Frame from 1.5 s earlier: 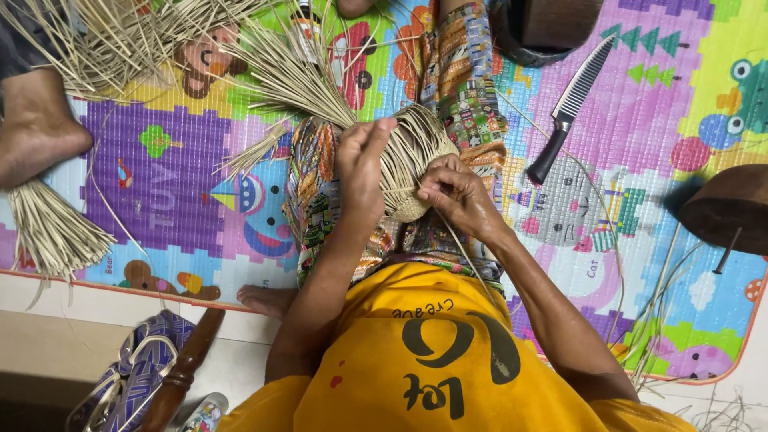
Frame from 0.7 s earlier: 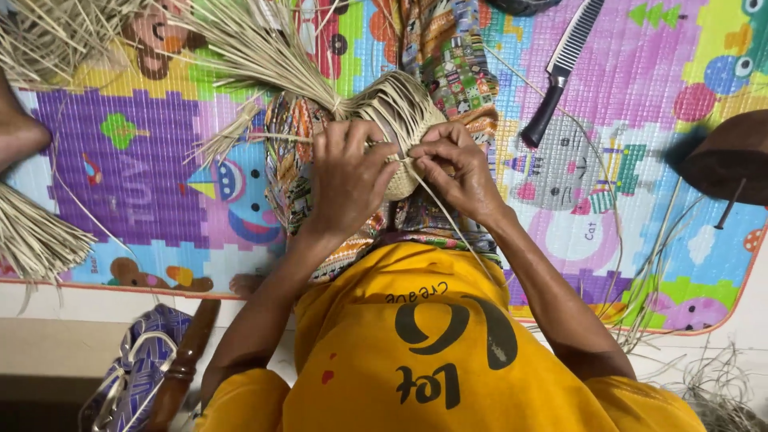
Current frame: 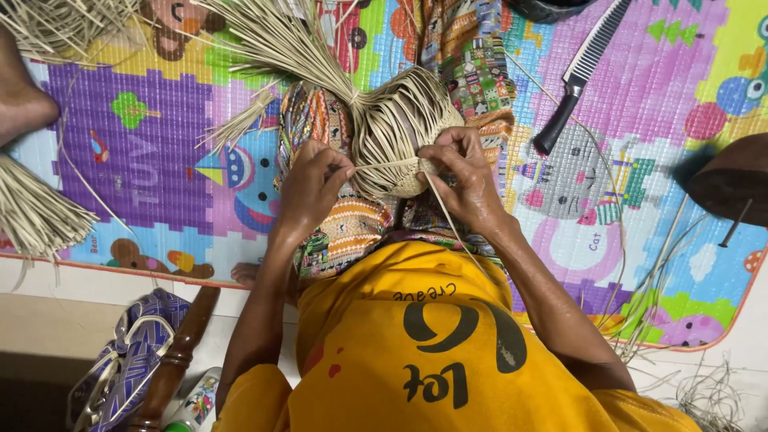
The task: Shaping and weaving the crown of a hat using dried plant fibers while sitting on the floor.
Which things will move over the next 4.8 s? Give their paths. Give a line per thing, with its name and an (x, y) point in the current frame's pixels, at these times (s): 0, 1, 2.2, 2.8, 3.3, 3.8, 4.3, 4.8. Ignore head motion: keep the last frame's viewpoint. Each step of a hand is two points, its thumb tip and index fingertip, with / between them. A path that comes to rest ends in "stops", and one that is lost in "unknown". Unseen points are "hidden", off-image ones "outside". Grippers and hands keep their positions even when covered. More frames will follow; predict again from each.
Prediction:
left hand: (347, 169)/(348, 173) (254, 89)/(246, 96) (287, 128)/(294, 116) (405, 150)/(396, 151) (397, 134)/(384, 93) (389, 97)/(393, 88) (404, 147)/(399, 147) (407, 145)/(399, 153)
right hand: (419, 169)/(419, 155) (347, 165)/(358, 164) (348, 152)/(355, 153) (417, 170)/(417, 161) (434, 98)/(430, 91) (412, 127)/(412, 119) (416, 128)/(417, 123) (411, 144)/(414, 140)

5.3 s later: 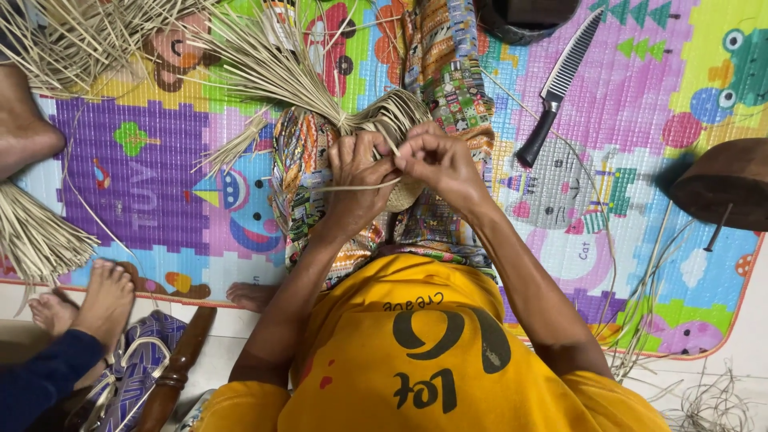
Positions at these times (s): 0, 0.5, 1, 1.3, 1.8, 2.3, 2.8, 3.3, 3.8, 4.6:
left hand: (401, 168)/(393, 174) (406, 167)/(401, 170) (401, 165)/(402, 165) (391, 164)/(396, 161) (395, 166)/(395, 158) (400, 151)/(393, 155) (355, 97)/(339, 129) (396, 200)/(404, 186) (392, 203)/(402, 189) (387, 199)/(399, 185)
right hand: (401, 163)/(400, 162) (437, 144)/(420, 136) (515, 141)/(517, 137) (409, 173)/(408, 155) (409, 148)/(407, 152) (419, 229)/(422, 233) (526, 258)/(497, 295) (413, 180)/(409, 172) (418, 167)/(418, 168) (410, 171)/(408, 164)

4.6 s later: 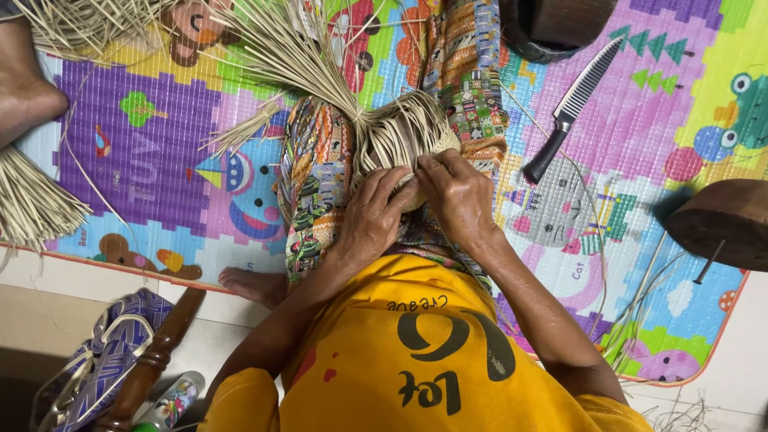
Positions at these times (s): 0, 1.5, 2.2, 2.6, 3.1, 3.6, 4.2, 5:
left hand: (397, 195)/(412, 182) (396, 195)/(411, 181) (402, 181)/(414, 167) (447, 207)/(442, 208) (338, 172)/(349, 175) (405, 151)/(411, 152) (405, 152)/(401, 153) (387, 181)/(389, 185)
right hand: (425, 168)/(424, 162) (417, 146)/(420, 129) (429, 196)/(424, 194) (435, 150)/(424, 167) (507, 112)/(513, 89) (430, 170)/(424, 163) (420, 167)/(422, 171) (422, 168)/(417, 167)

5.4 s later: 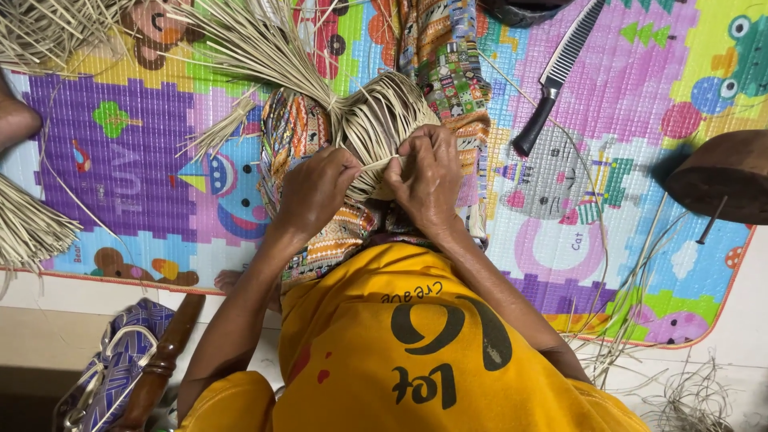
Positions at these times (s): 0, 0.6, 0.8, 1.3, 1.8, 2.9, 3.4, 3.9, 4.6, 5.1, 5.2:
left hand: (352, 169)/(352, 170) (338, 176)/(340, 174) (320, 169)/(323, 166) (220, 87)/(231, 87) (235, 202)/(235, 182) (405, 122)/(400, 118) (385, 95)/(382, 99) (397, 97)/(381, 109) (480, 123)/(483, 123) (405, 147)/(405, 140) (391, 146)/(393, 143)
right hand: (399, 159)/(404, 156) (392, 155)/(382, 151) (352, 165)/(343, 166) (350, 166)/(346, 164) (345, 162)/(341, 165) (421, 195)/(439, 181) (392, 159)/(403, 139) (398, 154)/(403, 131) (403, 157)/(412, 143) (414, 152)/(413, 133) (400, 154)/(399, 134)

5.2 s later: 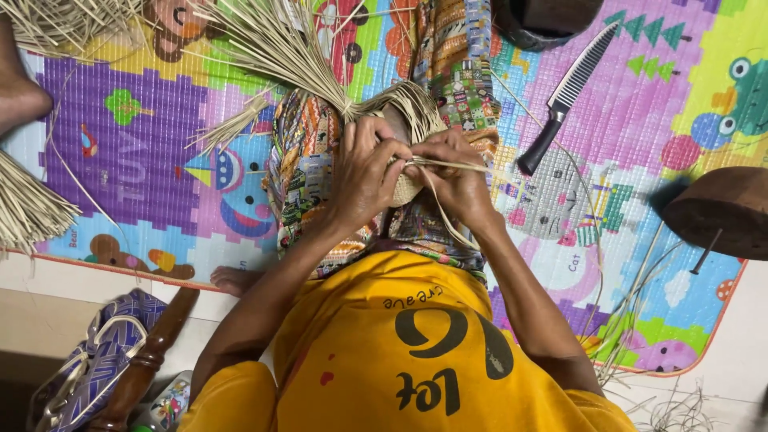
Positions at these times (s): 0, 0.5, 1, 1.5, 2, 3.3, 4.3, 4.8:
left hand: (400, 161)/(403, 159) (404, 162)/(397, 160) (403, 161)/(397, 153) (404, 156)/(402, 155) (396, 17)/(404, 18) (398, 168)/(414, 166) (396, 159)/(411, 158) (414, 155)/(408, 155)
right hand: (409, 169)/(410, 151) (411, 177)/(412, 179) (417, 155)/(416, 151) (421, 226)/(417, 230) (438, 247)/(408, 240) (428, 163)/(426, 165) (420, 156)/(420, 153) (428, 145)/(420, 142)

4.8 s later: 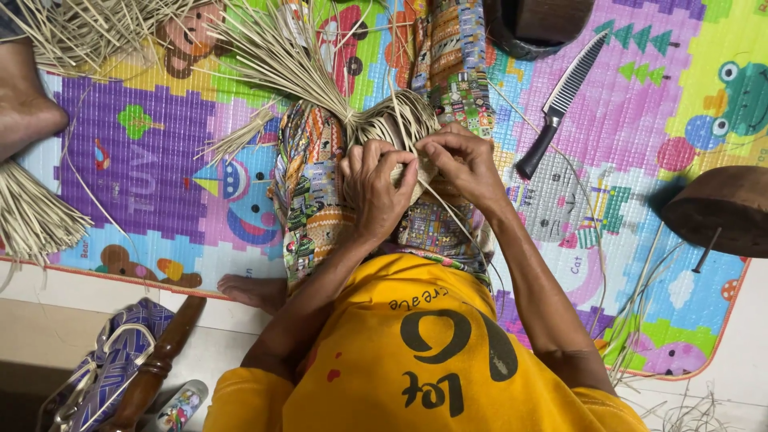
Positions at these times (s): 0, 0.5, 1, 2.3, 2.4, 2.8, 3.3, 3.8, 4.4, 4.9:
left hand: (414, 160)/(408, 160) (419, 164)/(415, 165) (415, 180)/(413, 174) (360, 175)/(357, 179) (355, 179)/(350, 181) (348, 179)/(346, 180) (331, 170)/(330, 170) (214, 143)/(222, 143) (262, 189)/(268, 186) (390, 164)/(395, 158)
right hand: (427, 150)/(419, 148) (452, 143)/(449, 146) (482, 108)/(483, 96) (414, 162)/(414, 160) (414, 165)/(415, 162) (414, 167)/(413, 167) (348, 166)/(352, 171) (363, 163)/(368, 172) (345, 178)/(350, 182) (456, 157)/(462, 154)

